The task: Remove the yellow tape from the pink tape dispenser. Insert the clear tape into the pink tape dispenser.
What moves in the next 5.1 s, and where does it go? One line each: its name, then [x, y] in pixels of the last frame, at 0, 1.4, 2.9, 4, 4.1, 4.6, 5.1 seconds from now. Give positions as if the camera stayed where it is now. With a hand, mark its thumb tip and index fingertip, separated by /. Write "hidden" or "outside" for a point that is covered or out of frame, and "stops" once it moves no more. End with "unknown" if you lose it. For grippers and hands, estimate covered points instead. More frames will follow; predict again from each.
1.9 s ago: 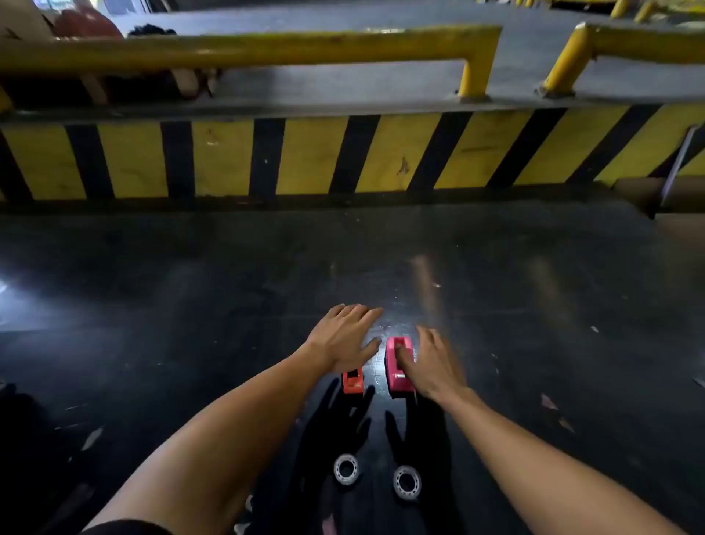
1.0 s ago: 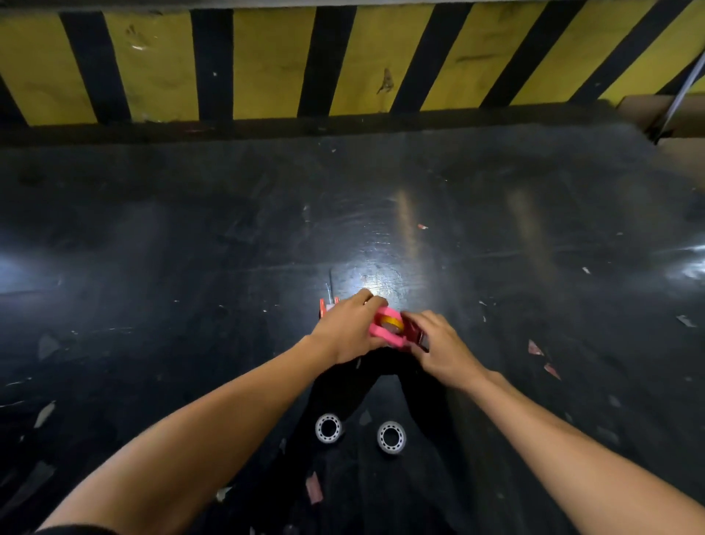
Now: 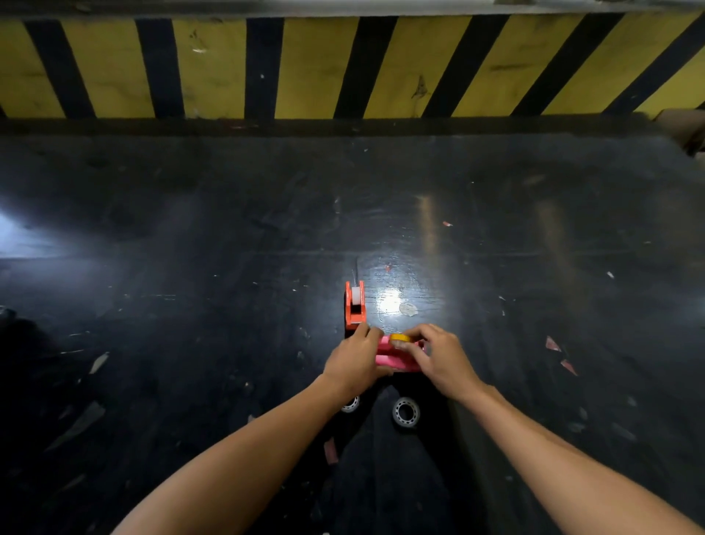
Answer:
yellow tape roll: [401, 339] [448, 399] hidden hidden [449, 405] stops
clear tape roll: [405, 413] [405, 413] [384, 370] [395, 373] [399, 361] [394, 348] [393, 351]
left hand: [395, 368]/[381, 333] [366, 375]/[369, 359] [378, 379]/[375, 360] [392, 380]/[386, 369] [388, 370]/[387, 359] [381, 355]/[386, 336] [383, 350]/[386, 342]
right hand: [399, 344]/[402, 341] [423, 401]/[445, 391] [386, 379]/[378, 356] [393, 384]/[396, 374] [400, 370]/[403, 360] [397, 353]/[397, 344] [398, 358]/[395, 346]

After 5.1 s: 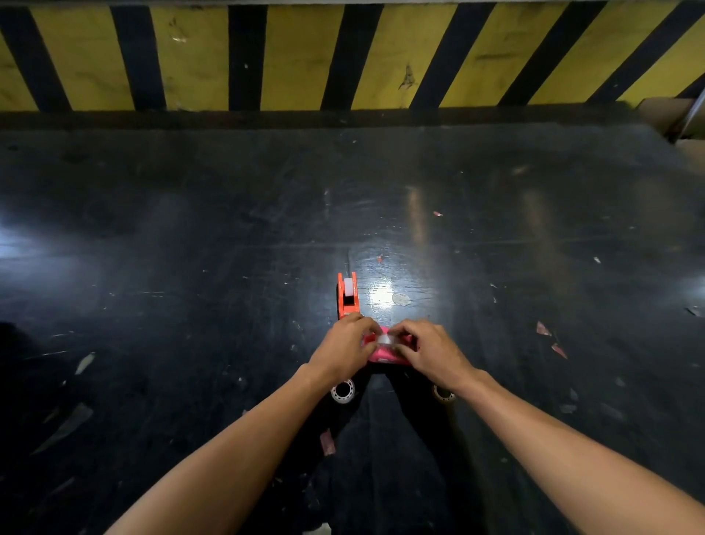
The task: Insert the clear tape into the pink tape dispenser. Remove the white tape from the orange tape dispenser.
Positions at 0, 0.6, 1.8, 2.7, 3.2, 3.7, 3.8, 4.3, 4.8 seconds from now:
pink tape dispenser: [387, 350] [388, 349] [393, 349] [380, 345] [401, 307] [404, 289] stops
orange tape dispenser: [348, 295] [348, 295] [348, 295] [348, 295] [348, 295] [348, 295] [348, 295] [352, 303] [352, 311]
clear tape roll: [387, 341] [388, 342] [389, 342] [382, 341] [409, 307] [408, 284] [407, 280] [408, 286] [408, 286]
left hand: [377, 340]/[380, 332] [380, 339]/[381, 330] [380, 341]/[379, 333] [322, 335]/[322, 302] [322, 337]/[308, 311] [322, 336]/[308, 310] [321, 334]/[307, 308] [345, 302]/[350, 295] [346, 304]/[344, 301]
right hand: [392, 348]/[389, 336] [398, 339]/[403, 341] [417, 355]/[428, 349] [389, 358]/[388, 312] [390, 317]/[413, 303] [385, 292]/[420, 282] [388, 277]/[425, 269] [357, 301]/[349, 294] [355, 310]/[356, 299]

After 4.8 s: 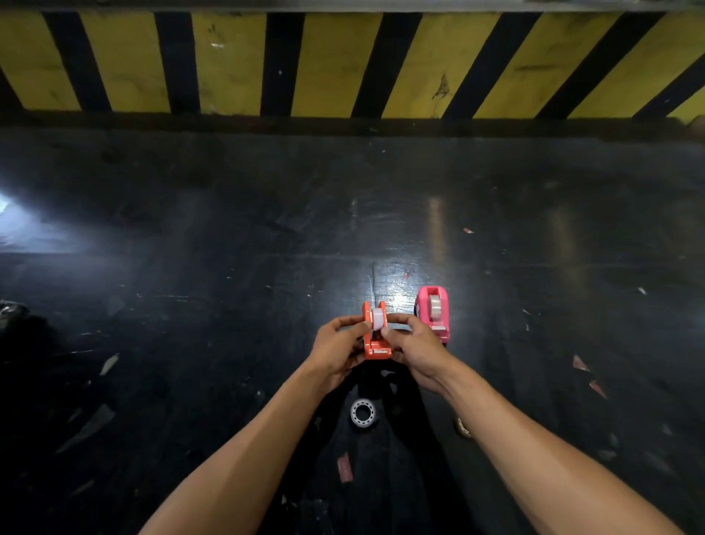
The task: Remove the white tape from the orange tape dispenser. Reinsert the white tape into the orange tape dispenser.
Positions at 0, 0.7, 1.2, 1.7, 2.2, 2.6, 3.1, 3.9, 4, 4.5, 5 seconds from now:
orange tape dispenser: [377, 331] [397, 335] [387, 347] [404, 345] [412, 359] [399, 396] [387, 410] [390, 412] [390, 412] [388, 404] [391, 386]
orange dispenser side cover: [367, 329] [320, 337] [318, 353] [318, 353] [318, 353] [318, 353] [318, 353] [318, 353] [318, 353] [318, 353] [327, 349]
clear tape roll: [363, 413] [363, 413] [363, 413] [363, 413] [362, 413] [362, 406] [369, 403] [373, 396] [373, 395] [384, 387] [390, 368]
white tape roll: [378, 319] [394, 323] [379, 335] [357, 344] [360, 358] stops
left hand: [371, 324]/[369, 320] [330, 338]/[321, 331] [380, 332]/[378, 333] [361, 354]/[356, 332] [374, 414]/[363, 381] [367, 424]/[362, 398] [378, 418]/[365, 386] [376, 414]/[372, 386] [380, 414]/[376, 385] [371, 370]/[369, 360] [335, 354]/[323, 314]
right hand: [380, 331]/[381, 319] [396, 334]/[399, 323] [383, 349]/[387, 333] [402, 348]/[406, 333] [411, 362]/[414, 346] [399, 402]/[400, 377] [388, 419]/[378, 372] [389, 420]/[384, 375] [386, 422]/[380, 377] [392, 400]/[383, 371] [396, 383]/[393, 353]

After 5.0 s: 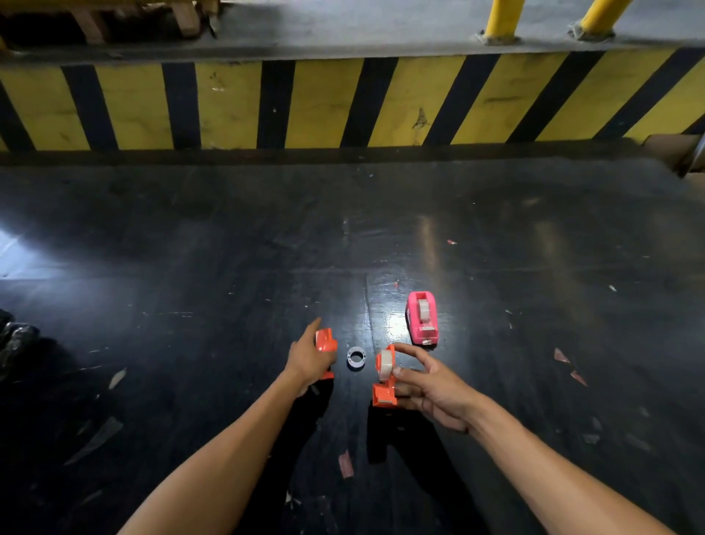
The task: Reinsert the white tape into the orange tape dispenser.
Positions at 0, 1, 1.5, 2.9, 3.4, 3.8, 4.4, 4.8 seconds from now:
orange tape dispenser: [386, 378] [387, 376] [381, 377] [372, 420] stops
orange dispenser side cover: [325, 349] [366, 377] [370, 379] hidden hidden hidden hidden hidden
clear tape roll: [384, 364] [386, 362] [382, 363] [371, 415] stops
left hand: [333, 356]/[321, 321] [373, 375]/[371, 339] [375, 373]/[373, 340] [372, 432]/[374, 401] [373, 432]/[373, 403] [371, 430]/[372, 402] [371, 429]/[371, 401] [341, 437]/[351, 377]
right hand: [390, 374]/[386, 349] [391, 372]/[387, 343] [389, 372]/[386, 343] [380, 404]/[387, 407] [372, 412]/[386, 425] [417, 408]/[423, 412] [412, 423]/[404, 418] [415, 405]/[407, 376]

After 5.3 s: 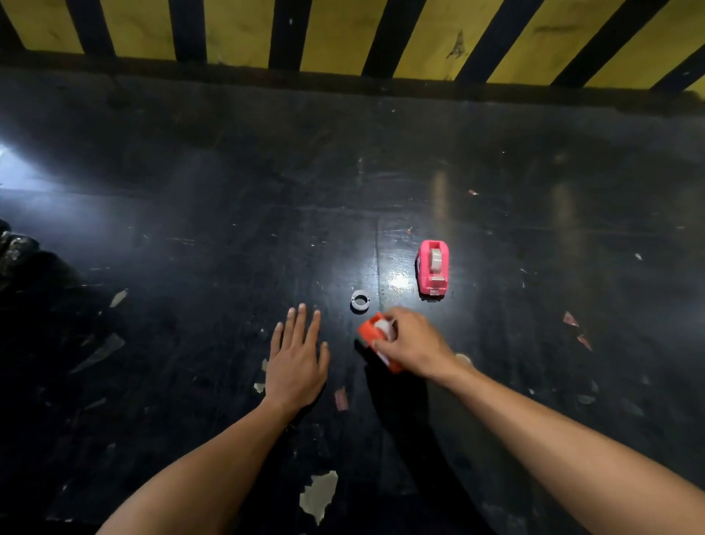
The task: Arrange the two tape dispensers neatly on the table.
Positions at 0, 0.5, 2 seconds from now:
orange tape dispenser: [381, 340] [386, 272] [389, 256]
yellow tape roll: [464, 360] [464, 360] [339, 266]
clear tape roll: [384, 329] [387, 255] hidden
white tape roll: [360, 300] [360, 300] [313, 261]
left hand: [322, 343]/[314, 311] [324, 343]/[314, 312] [316, 269]/[314, 253]
right hand: [369, 338]/[381, 323] [373, 262]/[394, 254] [348, 273]/[341, 259]

